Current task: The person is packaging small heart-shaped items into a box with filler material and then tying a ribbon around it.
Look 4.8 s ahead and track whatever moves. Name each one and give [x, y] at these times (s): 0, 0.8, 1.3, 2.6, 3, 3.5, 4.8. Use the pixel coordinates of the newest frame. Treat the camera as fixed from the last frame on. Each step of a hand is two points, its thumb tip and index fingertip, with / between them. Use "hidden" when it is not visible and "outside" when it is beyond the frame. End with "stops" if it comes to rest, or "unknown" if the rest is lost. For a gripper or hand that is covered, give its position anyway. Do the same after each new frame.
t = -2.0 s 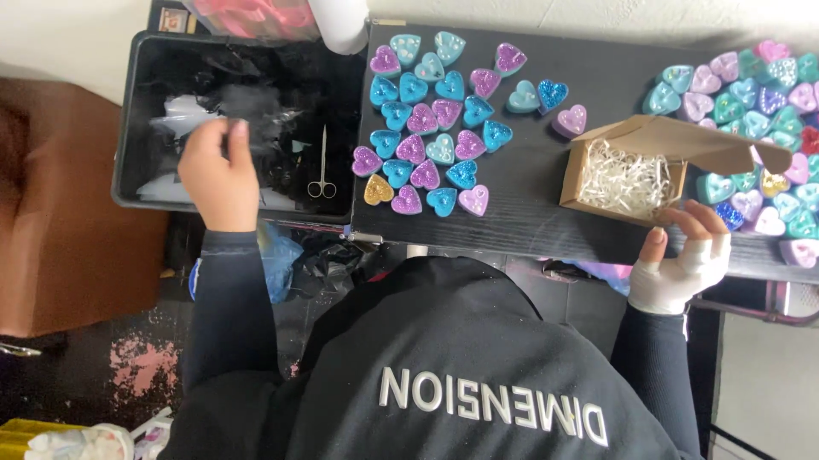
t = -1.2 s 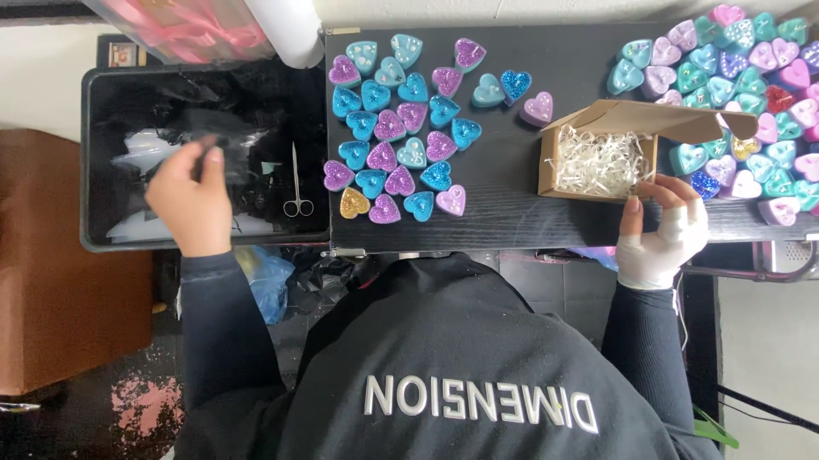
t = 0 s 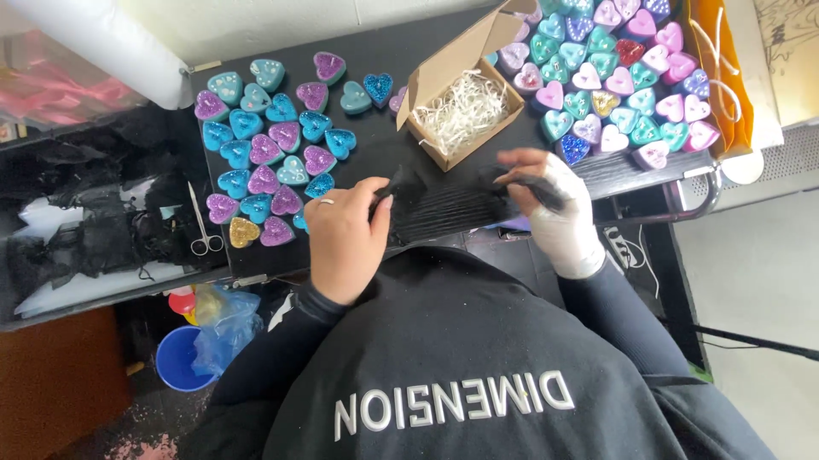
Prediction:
black organza drawstring pouch: [527, 189] [470, 186] [492, 184] [425, 219] [439, 221] [440, 241] [292, 265]
black organza drawstring pouch: [404, 189] [401, 168] stops
left hand: [391, 199]/[386, 187] [421, 188]/[428, 175] [451, 205]/[449, 180] [403, 228]/[392, 184] [432, 249]/[444, 207] [388, 221]/[406, 194] [333, 274]/[294, 221]
right hand: [507, 181]/[503, 171] [488, 196]/[492, 183] [499, 182]/[488, 150] [436, 239]/[445, 213] [449, 234]/[467, 222] [472, 209]/[477, 216] [358, 245]/[355, 201]

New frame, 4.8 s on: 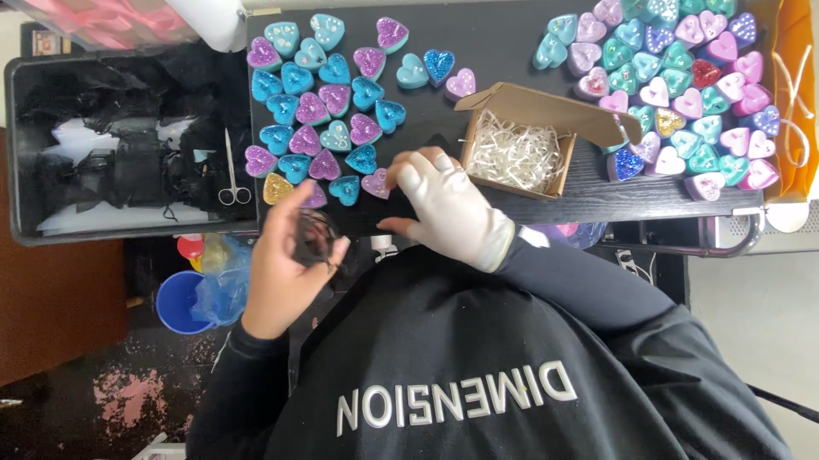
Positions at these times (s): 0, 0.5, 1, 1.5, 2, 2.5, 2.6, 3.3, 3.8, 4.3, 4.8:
black organza drawstring pouch: [315, 235] [309, 240] [402, 224] [464, 219] [479, 213] [472, 209] [473, 212] [462, 211] [472, 206] [477, 201] [476, 198]
lilac glitter heart candle: [376, 184] [381, 164] [467, 209] [512, 213] [499, 206] [472, 207] [471, 215] [460, 213] [469, 213] [476, 205] [475, 204]
left hand: [354, 252]/[325, 191] [339, 238]/[291, 192] [413, 245]/[386, 171] [465, 246]/[467, 163] [476, 238]/[483, 156] [478, 233]/[477, 151] [482, 233]/[474, 148] [477, 226]/[458, 146] [467, 183]/[460, 128] [460, 171]/[449, 128] [437, 171]/[436, 150]
right hand: [384, 227]/[392, 183] [380, 183]/[385, 156] [442, 234]/[447, 199] [495, 237]/[498, 187] [488, 225]/[512, 172] [486, 234]/[506, 178] [474, 248]/[506, 180] [471, 220]/[480, 209] [502, 199]/[509, 194] [499, 208]/[515, 187] [542, 208]/[551, 203]

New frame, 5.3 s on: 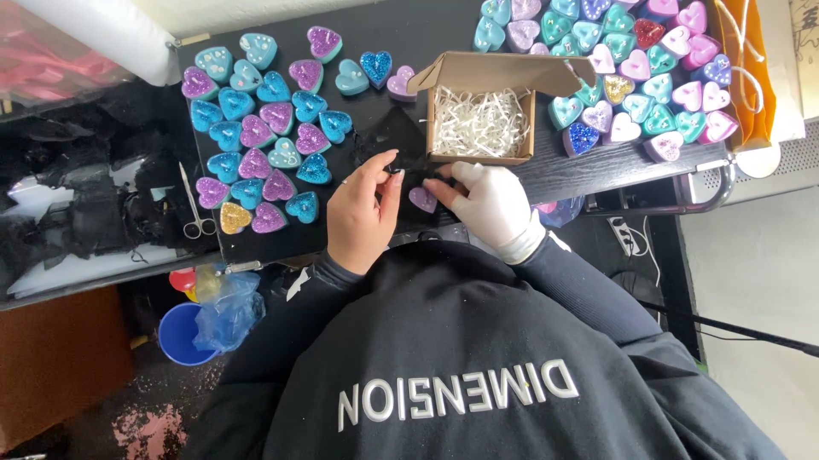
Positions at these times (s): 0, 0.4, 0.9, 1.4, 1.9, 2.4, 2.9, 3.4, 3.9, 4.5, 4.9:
cardboard box with white paper filler: [481, 118] [481, 118] [481, 118] [481, 118] [481, 118] [481, 118] [481, 118] [481, 118] [512, 107] [486, 104] [470, 106]
black organza drawstring pouch: [421, 189] [445, 194] [436, 208] [432, 199] [436, 197] [515, 142] [464, 103] [473, 106] [463, 125] [455, 111] [448, 111]
lilac glitter heart candle: [422, 198] [444, 202] [436, 217] [429, 206] [432, 205] [511, 151] [465, 111] [471, 114] [461, 133] [455, 120] [449, 118]
left hand: [401, 175]/[392, 153] [393, 175]/[389, 152] [427, 198]/[426, 176] [409, 186]/[407, 182] [416, 200]/[421, 187] [421, 190]/[419, 176] [420, 190]/[420, 183] [441, 169]/[438, 147] [480, 148]/[456, 101] [481, 157]/[444, 105] [412, 181]/[404, 155]
right hand: [431, 185]/[445, 172] [460, 183]/[457, 177] [445, 197]/[445, 194] [471, 182]/[476, 180] [446, 212]/[458, 169] [522, 130]/[526, 116] [471, 86]/[484, 71] [499, 96]/[512, 77] [467, 165]/[481, 108] [475, 155]/[488, 115] [479, 149]/[492, 134]

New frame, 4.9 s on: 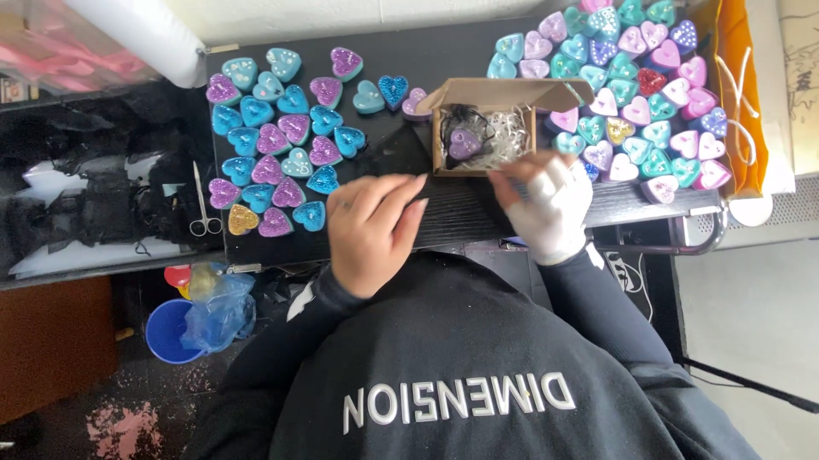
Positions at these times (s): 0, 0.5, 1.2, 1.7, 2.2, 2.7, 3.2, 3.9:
black organza drawstring pouch: [394, 156] [375, 166] [421, 233] [412, 243] [400, 253] [406, 268] [391, 272] [243, 291]
left hand: [425, 201]/[419, 176] [368, 246]/[371, 243] [413, 242]/[409, 217] [408, 247]/[411, 225] [423, 286]/[410, 200] [433, 301]/[453, 232] [414, 293]/[418, 221] [284, 275]/[233, 257]
right hand: [488, 176]/[502, 163] [386, 207]/[376, 182] [457, 222]/[452, 195] [430, 248]/[433, 232] [439, 259]/[425, 251] [430, 273]/[422, 265] [414, 289]/[420, 277] [303, 244]/[294, 197]

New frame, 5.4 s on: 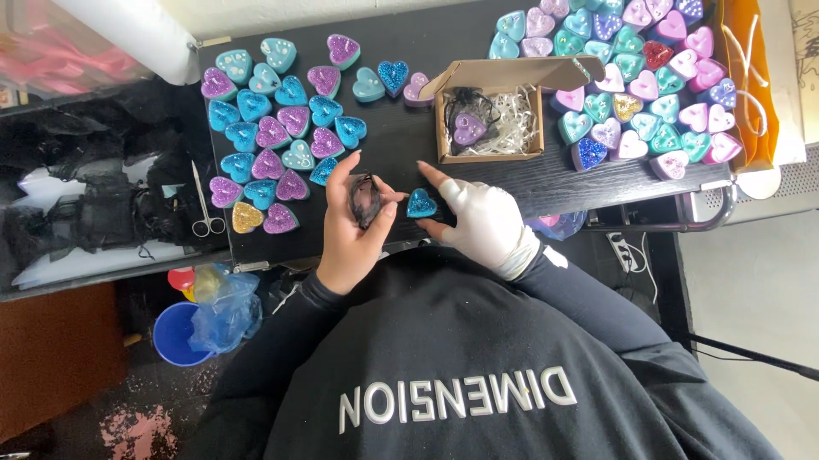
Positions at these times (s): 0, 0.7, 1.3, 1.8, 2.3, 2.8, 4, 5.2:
black organza drawstring pouch: [366, 201] [430, 205] [444, 217] [435, 200] [425, 194] [436, 189] [443, 187] [517, 171]
blue glitter heart candle: [421, 204] [470, 199] [439, 220] [431, 203] [418, 199] [431, 199] [435, 194] [509, 182]
left hand: [393, 204]/[360, 155] [433, 222]/[421, 143] [459, 235]/[442, 158] [448, 220]/[419, 144] [447, 219]/[423, 138] [421, 172]/[428, 162] [402, 163]/[412, 152] [422, 177]/[403, 141]
right hand: [422, 225]/[426, 161] [464, 231]/[481, 180] [448, 242]/[457, 205] [435, 233]/[442, 184] [440, 214]/[443, 182] [453, 193]/[462, 182] [492, 186]/[509, 185] [527, 150]/[532, 154]

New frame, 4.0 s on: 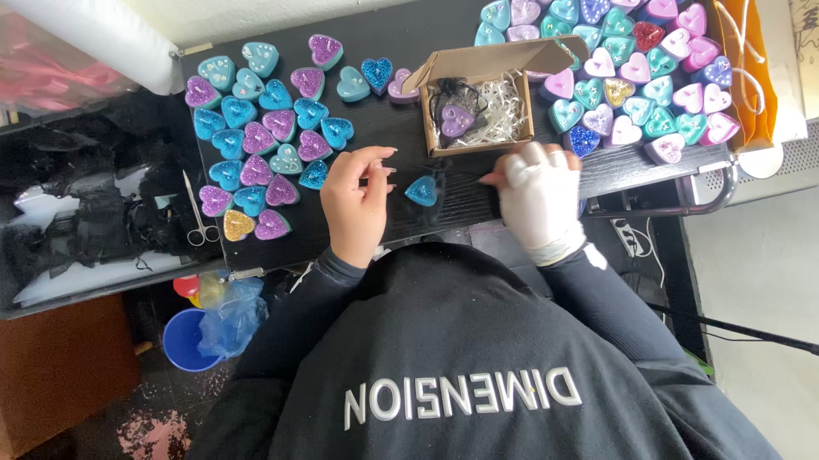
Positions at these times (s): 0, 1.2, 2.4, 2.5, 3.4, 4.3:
cardboard box with white paper filler: [477, 107] [477, 107] [477, 107] [477, 107] [455, 125] [448, 138]
black organza drawstring pouch: [456, 114] [456, 114] [456, 114] [456, 114] [436, 129] [435, 150]
black organza drawstring pouch: [427, 185] [507, 163] [505, 118] [505, 118] [485, 143] [485, 143]
lilac glitter heart candle: [456, 121] [456, 121] [456, 121] [456, 121] [439, 138] [435, 150]
blue glitter heart candle: [422, 192] [498, 174] [498, 134] [497, 134] [476, 151] [476, 151]
left hand: [385, 163]/[394, 151] [407, 176]/[385, 141] [409, 179]/[389, 142] [409, 179]/[389, 142] [459, 181]/[431, 124] [437, 180]/[391, 113]
right hand: [479, 180]/[497, 178] [511, 141]/[516, 145] [493, 175]/[517, 111] [479, 174]/[512, 98] [474, 192]/[494, 135] [463, 179]/[519, 99]

